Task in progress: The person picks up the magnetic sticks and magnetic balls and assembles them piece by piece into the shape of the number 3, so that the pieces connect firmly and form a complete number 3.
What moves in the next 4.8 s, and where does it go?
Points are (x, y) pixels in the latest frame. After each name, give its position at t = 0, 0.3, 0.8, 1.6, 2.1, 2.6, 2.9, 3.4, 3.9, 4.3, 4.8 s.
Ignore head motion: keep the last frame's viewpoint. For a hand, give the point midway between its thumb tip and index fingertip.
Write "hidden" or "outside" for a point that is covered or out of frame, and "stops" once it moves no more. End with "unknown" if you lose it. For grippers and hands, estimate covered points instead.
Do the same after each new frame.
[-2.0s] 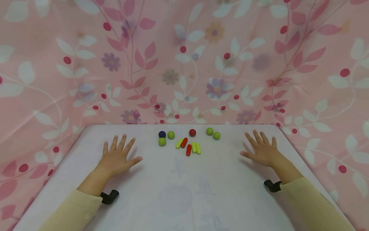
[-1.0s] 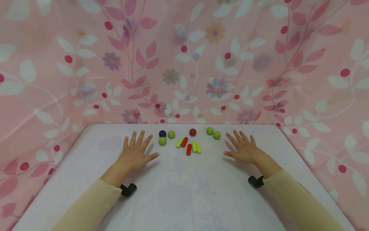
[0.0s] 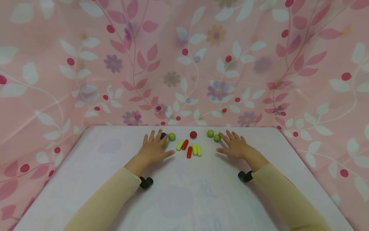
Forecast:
yellow-green magnetic stick: (180, 146) (180, 146) (180, 146) (180, 146) (181, 144) (180, 146) (179, 149) (176, 155) (177, 163) (181, 168) (187, 173)
green magnetic ball: (217, 138) (217, 138) (217, 138) (217, 138) (218, 137) (218, 139) (219, 143) (218, 150) (215, 159) (211, 165) (207, 172)
left hand: (170, 143) (173, 142) (177, 140) (183, 143) (183, 145) (181, 147) (179, 151) (175, 157) (176, 165) (179, 170) (186, 175)

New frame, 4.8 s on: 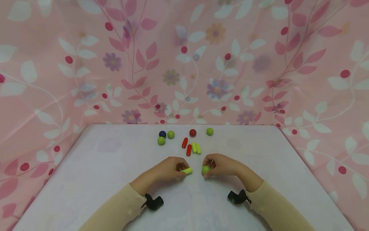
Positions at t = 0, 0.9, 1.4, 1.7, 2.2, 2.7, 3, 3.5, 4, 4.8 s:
yellow-green magnetic stick: (187, 171) (193, 174) stops
left hand: (186, 173) (191, 177) (191, 177) (191, 177) (189, 176) (182, 170) (176, 161) (167, 146) (161, 139) (160, 140)

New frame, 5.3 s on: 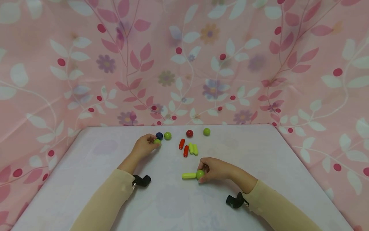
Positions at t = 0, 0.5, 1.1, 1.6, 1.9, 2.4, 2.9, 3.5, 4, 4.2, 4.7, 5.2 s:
green magnetic ball: (157, 142) (158, 147) (161, 156) (164, 164) (165, 168) (171, 173) (175, 174) stops
left hand: (156, 143) (157, 148) (162, 157) (165, 167) (166, 170) (172, 175) (175, 177) stops

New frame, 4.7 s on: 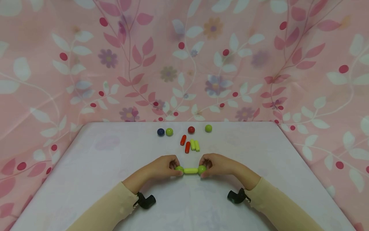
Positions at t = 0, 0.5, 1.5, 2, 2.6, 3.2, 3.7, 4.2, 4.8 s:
yellow-green magnetic stick: (197, 146) (197, 146) (197, 146) (197, 146) (197, 146) (198, 146) (199, 150) (201, 156) (200, 158)
right hand: (200, 173) (202, 171) (199, 147) (196, 144) (195, 145) (196, 145) (197, 148) (199, 154) (198, 156)

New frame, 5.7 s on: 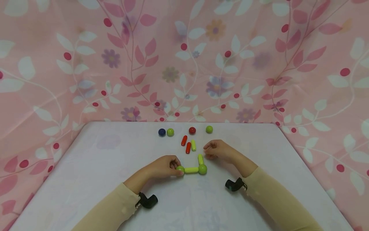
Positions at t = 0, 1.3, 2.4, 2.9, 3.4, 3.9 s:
green magnetic ball: (209, 130) (209, 130) (209, 130) (210, 131) (210, 135) (209, 141)
right hand: (203, 151) (211, 128) (208, 128) (208, 130) (208, 135) (207, 141)

